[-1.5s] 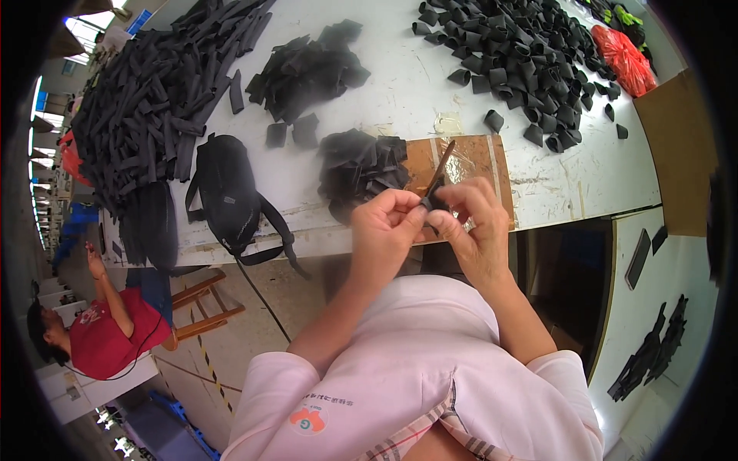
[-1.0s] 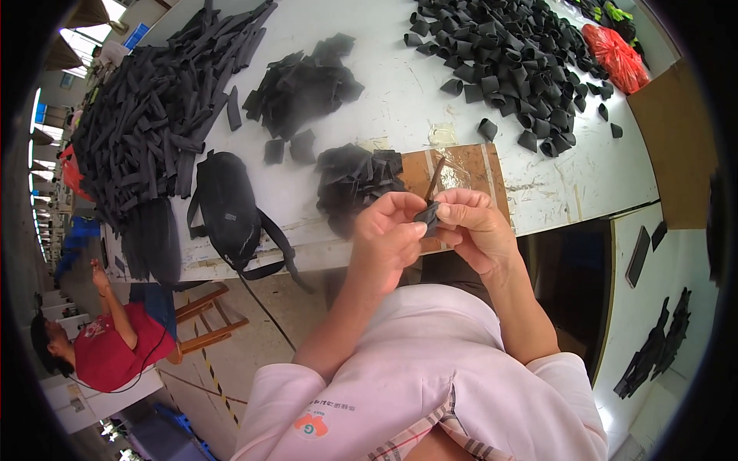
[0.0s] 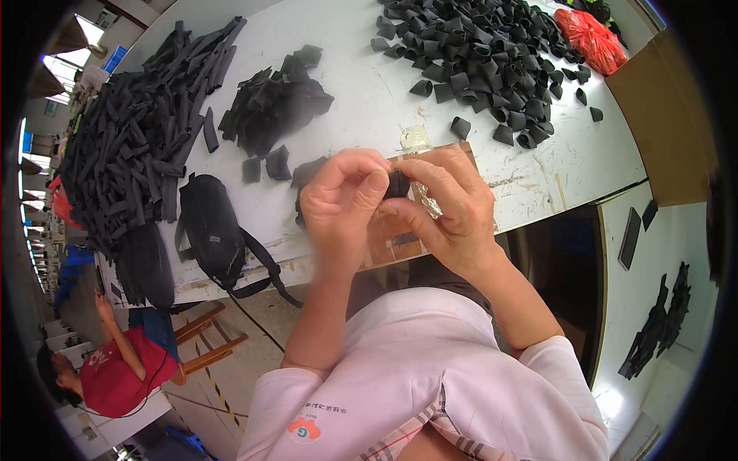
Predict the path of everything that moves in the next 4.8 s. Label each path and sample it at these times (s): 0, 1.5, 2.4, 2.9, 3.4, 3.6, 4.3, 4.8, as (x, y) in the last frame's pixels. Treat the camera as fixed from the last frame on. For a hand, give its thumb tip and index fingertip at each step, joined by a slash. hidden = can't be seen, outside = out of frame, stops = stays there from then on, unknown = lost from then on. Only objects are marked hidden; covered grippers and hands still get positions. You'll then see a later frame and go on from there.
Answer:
small black fabric sleeve: (277, 166) (258, 166) (375, 229) (391, 228) (386, 194) (394, 196) (374, 179) (380, 184)
left hand: (386, 173)/(383, 164) (272, 161)/(256, 157) (370, 220)/(370, 221) (380, 226)/(374, 210) (366, 186)/(377, 167) (377, 181)/(382, 167) (340, 184)/(346, 169) (359, 190)/(360, 181)
right hand: (392, 202)/(406, 163) (458, 148)/(442, 163) (388, 241)/(395, 222) (403, 216)/(404, 214) (409, 158)/(415, 187) (404, 162)/(404, 190) (395, 195)/(403, 170) (405, 194)/(410, 181)

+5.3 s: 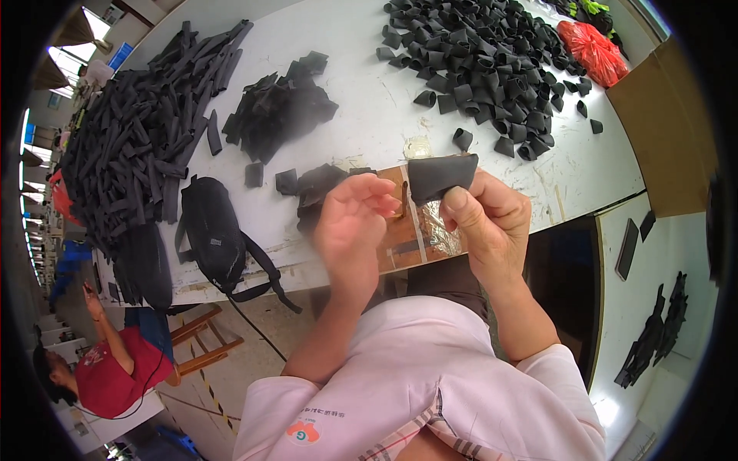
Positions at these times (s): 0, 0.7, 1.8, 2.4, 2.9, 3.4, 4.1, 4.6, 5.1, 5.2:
small black fabric sleeve: (441, 176) (410, 219) hidden hidden hidden hidden hidden hidden hidden hidden
small black fabric sleeve: (254, 174) (254, 174) hidden (376, 232) (410, 236) (402, 198) (408, 192) (377, 186) (389, 192) (399, 192)
left hand: (380, 216)/(375, 182) (401, 236)/(398, 239) (266, 168)/(264, 169) (369, 241)/(372, 240) (391, 241)/(388, 230) (366, 192)/(377, 167) (397, 187)/(399, 170) (343, 189)/(346, 176) (368, 195)/(366, 189) (372, 195)/(371, 191)
right hand: (441, 195)/(434, 210) (424, 239)/(429, 224) (432, 216)/(433, 215) (380, 252)/(385, 242) (413, 232)/(414, 229) (412, 162)/(411, 194) (414, 169)/(418, 183) (408, 200)/(414, 182) (414, 203)/(416, 196) (422, 199)/(423, 195)

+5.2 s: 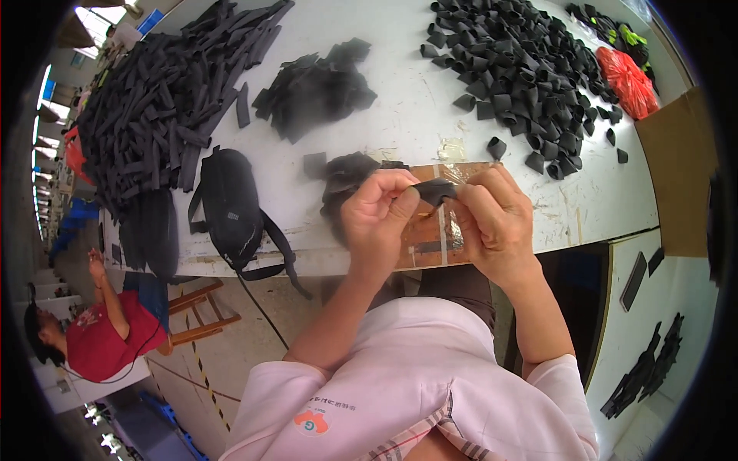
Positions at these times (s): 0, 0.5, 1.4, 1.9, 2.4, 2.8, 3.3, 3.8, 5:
small black fabric sleeve: (432, 191) (489, 154) hidden hidden hidden hidden hidden hidden hidden
small black fabric sleeve: (315, 165) (342, 183) (408, 228) (411, 227) (418, 230) (419, 224) (417, 220) (415, 240) (408, 226)
left hand: (411, 190)/(410, 186) (329, 158)/(314, 159) (399, 221)/(398, 218) (403, 224)/(408, 221) (403, 226)/(411, 220) (412, 232)/(413, 228) (415, 240)/(409, 228) (391, 232)/(391, 223) (407, 238)/(404, 232)
right hand: (460, 201)/(463, 197) (505, 153)/(510, 162) (413, 229)/(416, 219) (423, 232)/(426, 232) (427, 223)/(424, 231) (425, 233)/(426, 235) (427, 237)/(427, 237) (428, 237)/(430, 242) (418, 239)/(422, 230)

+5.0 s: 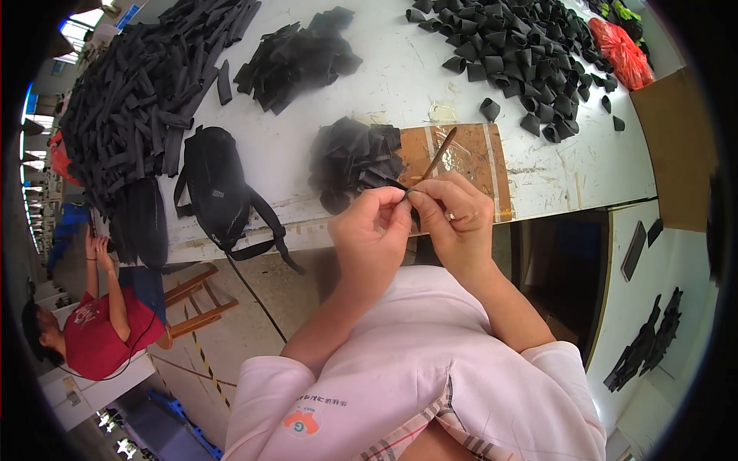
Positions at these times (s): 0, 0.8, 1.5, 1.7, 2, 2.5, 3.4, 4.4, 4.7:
small black fabric sleeve: (402, 189) (440, 168) (446, 153) (418, 132) (426, 149) (448, 136) (432, 142) (468, 131) (489, 105)
left hand: (402, 201)/(399, 194) (409, 158)/(419, 137) (436, 143)/(437, 130) (379, 129)/(384, 122) (392, 144)/(396, 135) (435, 140)/(435, 132) (436, 154)/(433, 145) (448, 143)/(448, 138) (389, 138)/(382, 132)
right hand: (414, 201)/(418, 191) (462, 131)/(462, 170) (434, 171)/(453, 132) (434, 156)/(448, 135) (446, 160)/(455, 150) (448, 150)/(448, 142) (453, 151)/(454, 145) (475, 162)/(487, 142) (516, 117)/(523, 97)

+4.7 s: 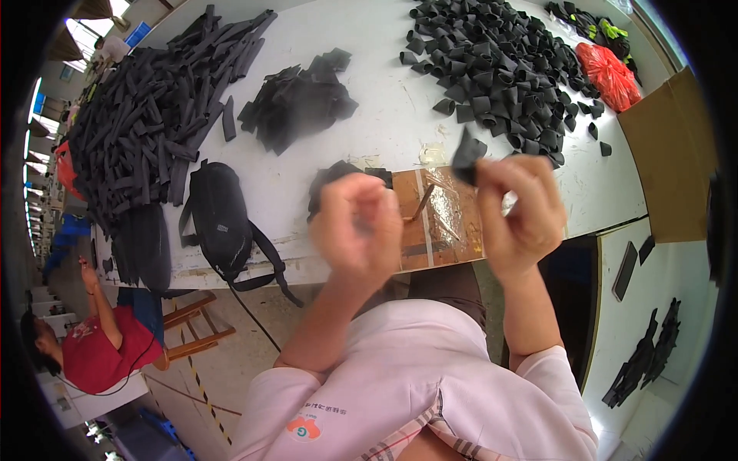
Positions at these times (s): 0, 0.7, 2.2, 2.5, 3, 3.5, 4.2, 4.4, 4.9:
small black fabric sleeve: hidden hidden (425, 229) (429, 217) (431, 202) (416, 185) (416, 188) (411, 189) (426, 193)
left hand: (379, 189)/(373, 184) (318, 173)/(318, 178) (412, 235)/(414, 219) (400, 200)/(406, 197) (417, 187)/(404, 153) (412, 190)/(415, 178) (408, 193)/(401, 176) (400, 194)/(401, 180) (427, 197)/(427, 183)
right hand: (493, 166)/(498, 148) (479, 201)/(477, 201) (439, 221)/(436, 220) (445, 197)/(437, 220) (438, 184)/(433, 196) (428, 209)/(440, 177) (430, 201)/(432, 188) (430, 202)/(430, 186) (432, 202)/(433, 193)

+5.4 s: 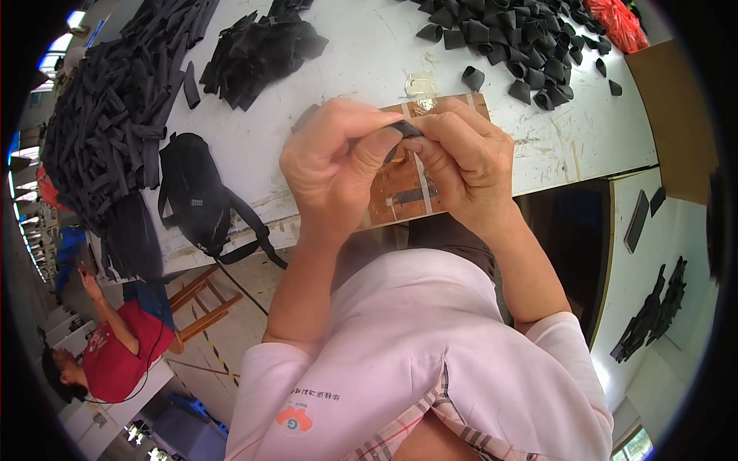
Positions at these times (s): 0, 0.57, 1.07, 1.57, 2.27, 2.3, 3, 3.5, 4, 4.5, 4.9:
small black fabric sleeve: hidden (343, 179) (381, 183) (384, 190) (402, 181) (402, 183) (387, 153) (398, 145) (407, 144) (415, 134) (420, 134)
left hand: (393, 128)/(391, 120) (354, 180)/(350, 189) (369, 197)/(366, 186) (379, 193)/(380, 194) (391, 193)/(389, 168) (391, 189)/(388, 168) (348, 111)/(365, 86) (369, 119)/(383, 100) (380, 120)/(368, 81) (391, 124)/(395, 108) (409, 137)/(410, 118)
right hand: (408, 138)/(411, 131) (432, 160)/(423, 173) (390, 175)/(388, 186) (394, 187)/(404, 178) (420, 178)/(419, 179) (423, 180)/(423, 184) (455, 104)/(440, 123) (428, 113)/(424, 148) (416, 121)/(424, 135) (405, 158)/(422, 125) (415, 148)/(431, 136)

